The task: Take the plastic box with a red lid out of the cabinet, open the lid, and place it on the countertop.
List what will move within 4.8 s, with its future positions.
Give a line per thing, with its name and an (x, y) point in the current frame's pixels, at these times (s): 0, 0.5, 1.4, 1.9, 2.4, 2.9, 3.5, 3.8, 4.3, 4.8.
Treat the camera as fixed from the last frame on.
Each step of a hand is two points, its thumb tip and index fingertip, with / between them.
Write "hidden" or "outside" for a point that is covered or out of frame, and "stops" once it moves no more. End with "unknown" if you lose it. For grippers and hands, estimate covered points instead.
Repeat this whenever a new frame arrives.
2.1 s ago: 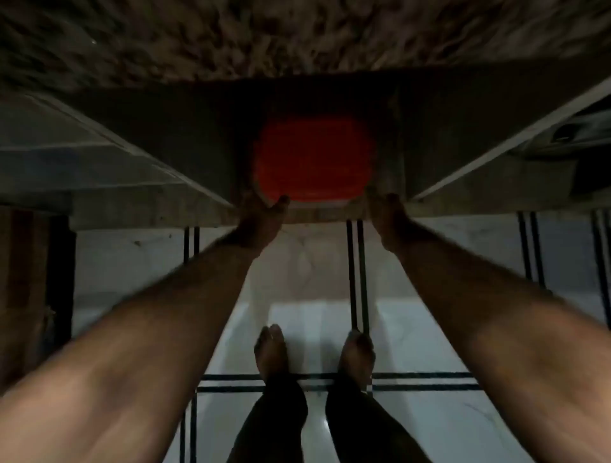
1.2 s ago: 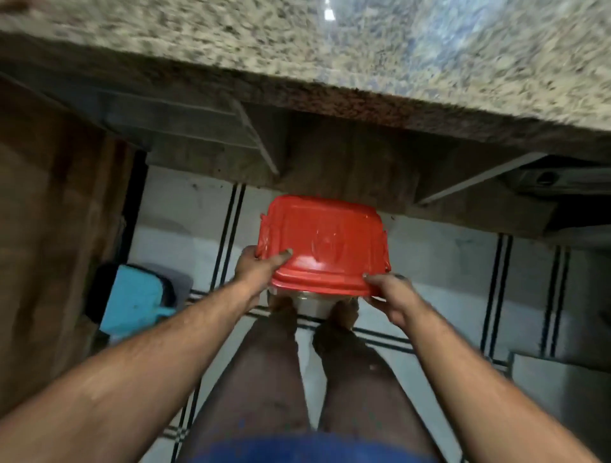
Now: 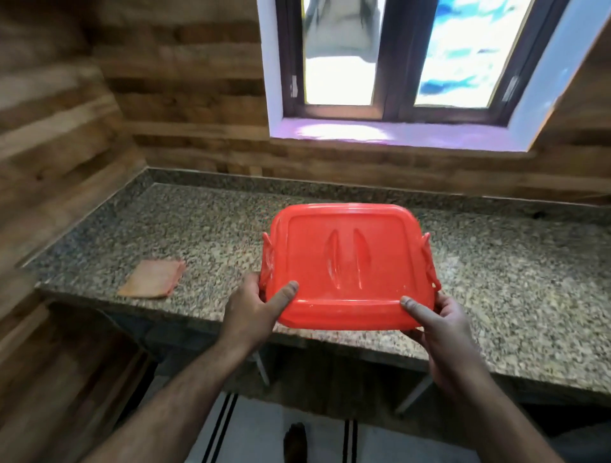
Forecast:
translucent plastic box: (346, 291) (338, 232) (341, 219) (343, 229) (343, 228) (342, 229) (346, 214) stops
red plastic lid: (348, 264) (343, 207) (345, 198) (346, 206) (347, 197) (346, 176) (415, 114) (428, 187) (434, 247) (398, 256)
left hand: (294, 280)/(274, 274) (306, 210)/(295, 217) (292, 186)/(291, 205) (293, 214)/(297, 222) (295, 187)/(296, 194) (272, 176)/(299, 201) (358, 227)/(348, 217) (357, 234)/(338, 236) stops
right hand: (403, 299)/(414, 289) (383, 233)/(394, 235) (403, 198)/(402, 215) (409, 219)/(398, 226) (377, 200)/(398, 209) (378, 175)/(391, 172) (424, 148)/(442, 132) (433, 213)/(437, 198) (426, 299)/(418, 282) (429, 219)/(422, 219)

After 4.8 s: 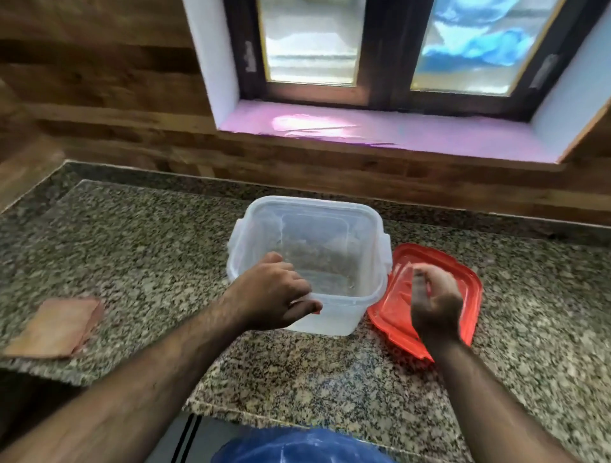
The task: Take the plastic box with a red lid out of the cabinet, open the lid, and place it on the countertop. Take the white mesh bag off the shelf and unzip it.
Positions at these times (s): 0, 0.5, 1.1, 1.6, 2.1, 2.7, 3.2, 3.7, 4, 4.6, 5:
white mesh zipper bag: hidden outside outside outside outside (6, 169) (165, 283) (160, 285) (139, 284) (130, 281) (130, 281)
left hand: (319, 301)/(292, 299) (168, 181)/(163, 170) outside outside unknown
right hand: (422, 274)/(413, 270) (213, 163)/(218, 149) outside outside outside (7, 54)/(6, 72) (169, 224)/(160, 231) (172, 239)/(168, 244) (139, 264)/(137, 254) (102, 339)/(110, 344) (116, 310)/(125, 316)

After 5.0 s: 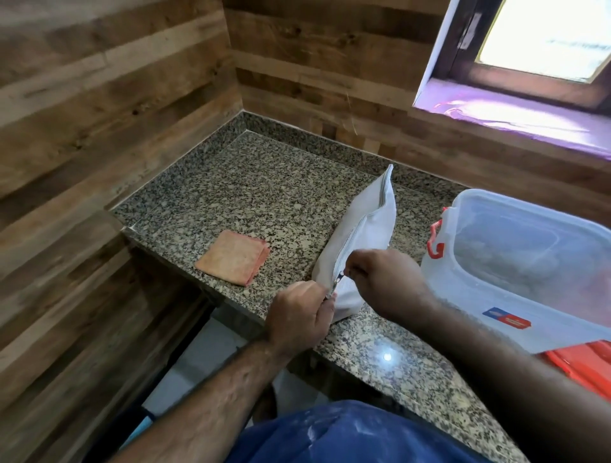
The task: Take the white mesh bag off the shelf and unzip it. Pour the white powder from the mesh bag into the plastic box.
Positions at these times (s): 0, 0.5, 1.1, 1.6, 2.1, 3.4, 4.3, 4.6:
white mesh zipper bag: (355, 241) (355, 247) (347, 230) (347, 232) (336, 214) outside (610, 117) outside
left hand: (327, 290)/(319, 301) (325, 293)/(310, 300) (342, 241)/(314, 258) (352, 229)/(323, 235) (329, 183)/(314, 210) outside outside outside
right hand: (347, 264)/(348, 271) (391, 173)/(391, 182) (384, 155)/(415, 137) (366, 195)/(375, 219) (363, 181)/(370, 200) outside/(536, 1) outside/(602, 142) outside/(601, 165)

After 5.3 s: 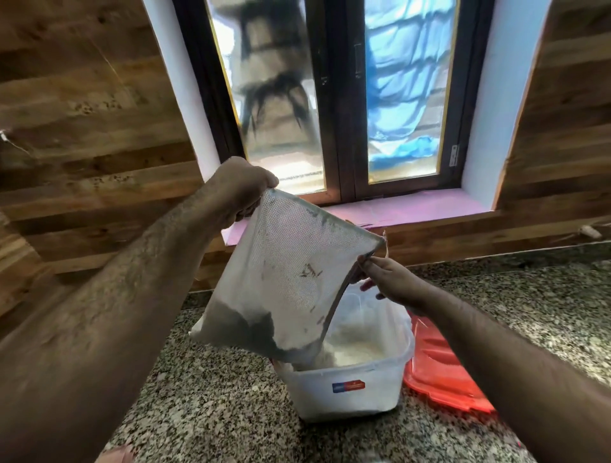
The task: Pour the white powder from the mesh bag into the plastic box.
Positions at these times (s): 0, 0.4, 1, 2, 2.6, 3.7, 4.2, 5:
white mesh zipper bag: (284, 279) (294, 284) (308, 287) (313, 302) (292, 293) (325, 302) (329, 293) (326, 301)
left hand: (273, 185)/(272, 195) (302, 189)/(292, 194) (321, 185)/(301, 216) (223, 276)/(235, 293) (245, 252)/(249, 275) (239, 274)/(227, 253) (248, 277)/(224, 255) (285, 255)/(258, 269)
right hand: (358, 257)/(350, 276) (386, 257)/(400, 260) (344, 229)/(345, 233) (390, 282)/(378, 280) (326, 263)/(334, 251) (316, 255)/(329, 258) (321, 240)/(334, 244) (313, 249)/(325, 250)

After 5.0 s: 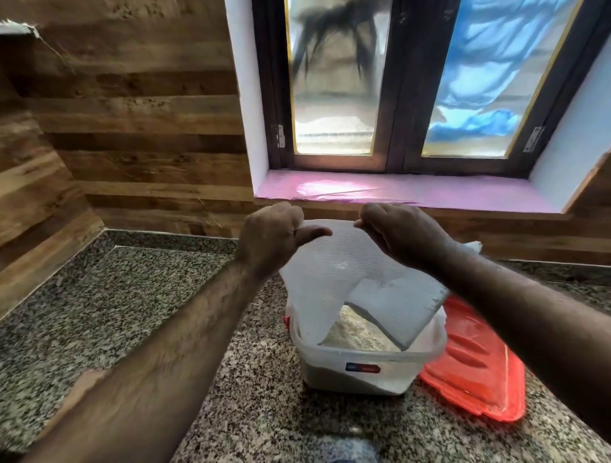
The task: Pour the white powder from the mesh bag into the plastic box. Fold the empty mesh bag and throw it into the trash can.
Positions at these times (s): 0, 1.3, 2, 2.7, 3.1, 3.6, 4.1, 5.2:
white mesh zipper bag: (363, 282) (354, 271) (352, 263) (344, 272) (347, 260) (348, 216) (291, 230) (215, 370)
left hand: (328, 224)/(293, 232) (375, 234)/(336, 224) (362, 209)/(327, 217) (361, 217)/(340, 222) (351, 206)/(329, 214) (263, 188)/(258, 218) (200, 240)/(218, 245) (185, 356)/(165, 339)
right hand: (358, 221)/(370, 224) (472, 216)/(436, 226) (445, 244)/(416, 254) (383, 258)/(410, 209) (409, 249)/(462, 212) (399, 248)/(409, 227) (349, 226)/(343, 228) (240, 356)/(269, 324)

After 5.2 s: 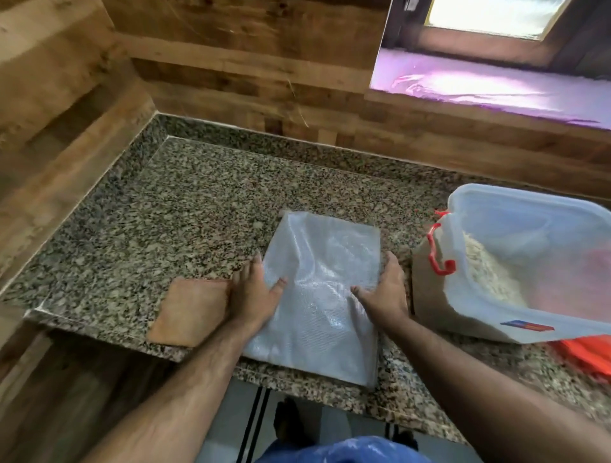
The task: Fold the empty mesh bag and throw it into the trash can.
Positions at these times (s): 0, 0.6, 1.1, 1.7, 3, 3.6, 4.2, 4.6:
translucent plastic box: (517, 264) (517, 264) (517, 264) (517, 264) (517, 264) (527, 294) (551, 297) (550, 257)
red plastic lid: (584, 329) (584, 329) (584, 329) (584, 329) (490, 250) (493, 249) (509, 252) (516, 215)
left hand: (285, 278)/(256, 256) (310, 325)/(306, 287) (442, 241)/(444, 232) (568, 339)/(549, 293) (527, 226)/(455, 195) (532, 225)/(462, 231) (565, 277)/(527, 239) (553, 239)/(528, 215)
right hand: (351, 287)/(382, 255) (317, 338)/(326, 295) (515, 232)/(510, 213) (564, 357)/(573, 342) outside outside outside outside/(610, 234)

